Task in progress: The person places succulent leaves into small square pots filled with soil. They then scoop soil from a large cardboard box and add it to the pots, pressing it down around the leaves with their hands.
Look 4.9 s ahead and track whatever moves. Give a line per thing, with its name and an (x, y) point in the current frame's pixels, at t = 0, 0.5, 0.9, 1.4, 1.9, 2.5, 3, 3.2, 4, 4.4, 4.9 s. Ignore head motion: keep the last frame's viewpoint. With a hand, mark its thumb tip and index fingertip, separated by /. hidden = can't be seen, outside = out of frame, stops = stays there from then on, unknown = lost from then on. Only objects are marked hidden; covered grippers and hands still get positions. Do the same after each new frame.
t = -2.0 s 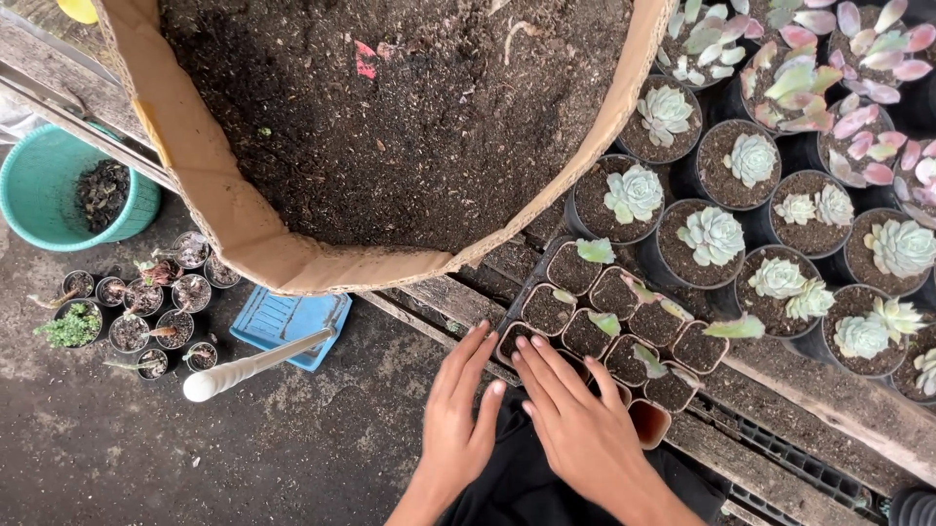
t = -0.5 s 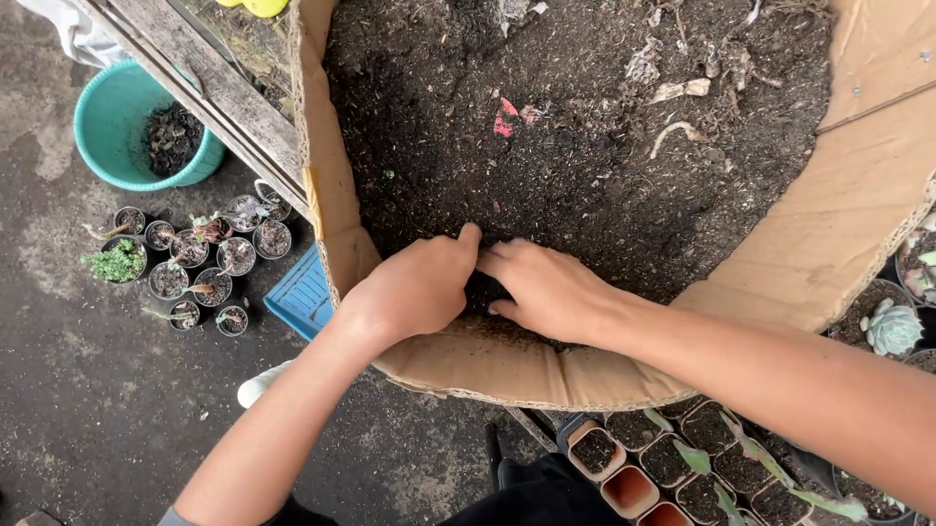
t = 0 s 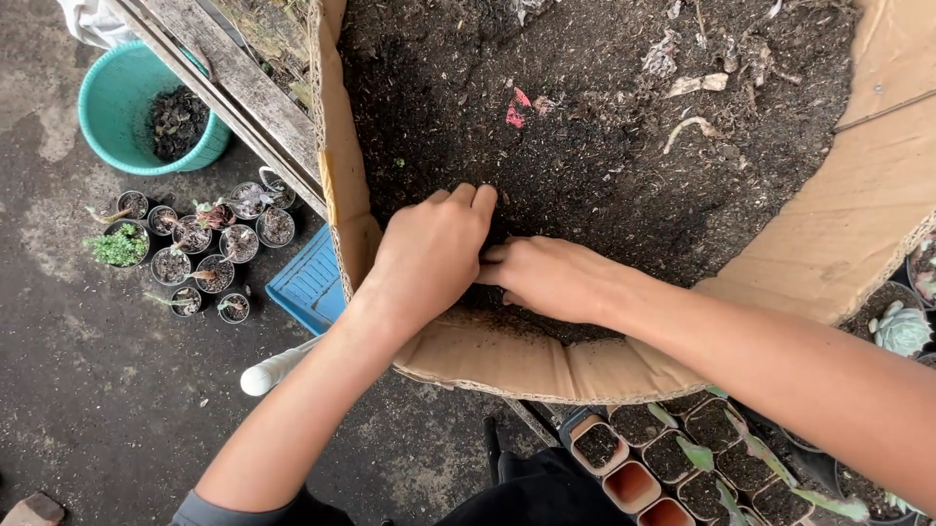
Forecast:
handful of dark soil: hidden (507, 265) (609, 294) (659, 488) (629, 472) hidden hidden hidden hidden hidden hidden
left hand: (456, 226)/(474, 219) (471, 224)/(492, 214) (518, 269)/(569, 245) (561, 480)/(641, 426) (580, 475)/(593, 441) (591, 494)/(601, 457) (589, 484)/(600, 453) (591, 485)/(609, 460) (573, 478)/(603, 457) (558, 478)/(601, 456) (564, 480)/(621, 454)
right hand: (503, 301)/(483, 288) (506, 283)/(493, 273) (589, 315)/(565, 283) (665, 514)/(641, 462) (626, 482)/(608, 453) outside/(623, 475) outside/(605, 475) (588, 517)/(608, 466) outside/(605, 470) outside/(613, 475) outside/(608, 476)

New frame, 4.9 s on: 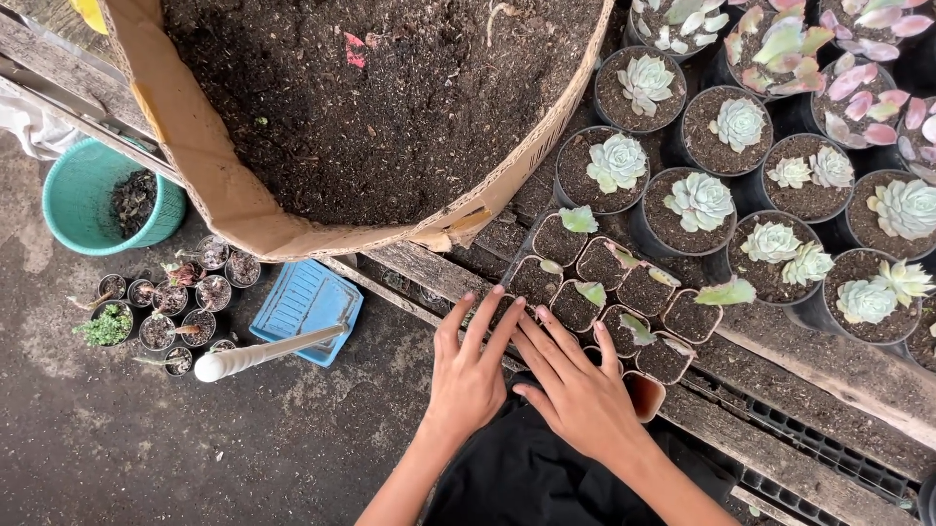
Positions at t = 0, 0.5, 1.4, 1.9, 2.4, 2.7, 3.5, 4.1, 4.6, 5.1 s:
handful of dark soil: hidden hidden hidden hidden hidden hidden hidden (389, 125) (464, 237) (522, 311)
left hand: (482, 352)/(517, 304) (484, 349)/(504, 313) (355, 184)/(393, 135) (381, 226)/(392, 194) (371, 210)/(388, 185) (362, 204)/(375, 173) (367, 193)/(368, 173) (343, 129)/(364, 105) (404, 241)/(476, 224) (470, 323)/(485, 288)
right hand: (516, 386)/(512, 328) (512, 371)/(510, 317) (474, 196)/(452, 158) (400, 202)/(397, 168) (410, 212)/(411, 196) (450, 171)/(445, 170) (436, 211)/(429, 202) (395, 142)/(379, 133) (455, 268)/(434, 232) (517, 332)/(501, 307)

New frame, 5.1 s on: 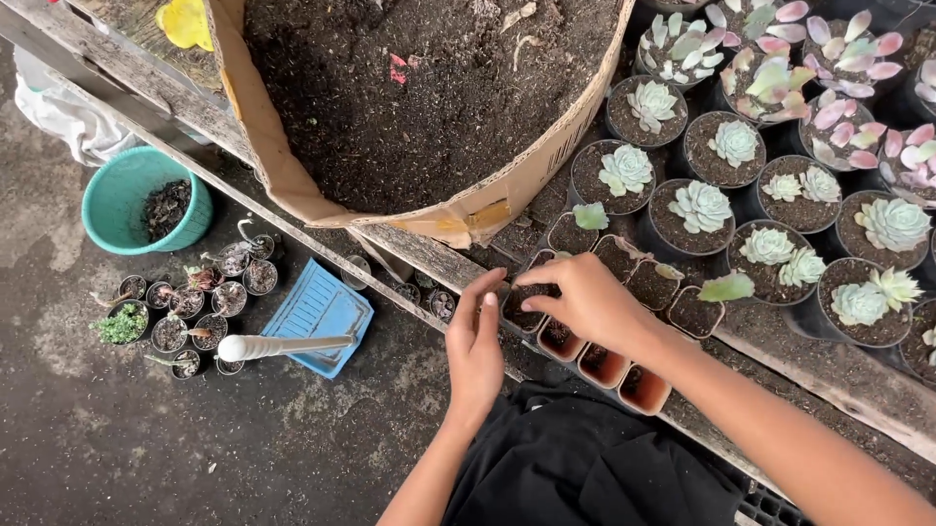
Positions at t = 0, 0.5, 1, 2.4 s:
left hand: (485, 295)/(500, 267) (509, 323)/(518, 288) (519, 337)/(523, 294) (524, 344)/(518, 294)
right hand: (527, 311)/(513, 290) (542, 316)/(525, 294) (560, 355)/(552, 331) (521, 353)/(514, 301)

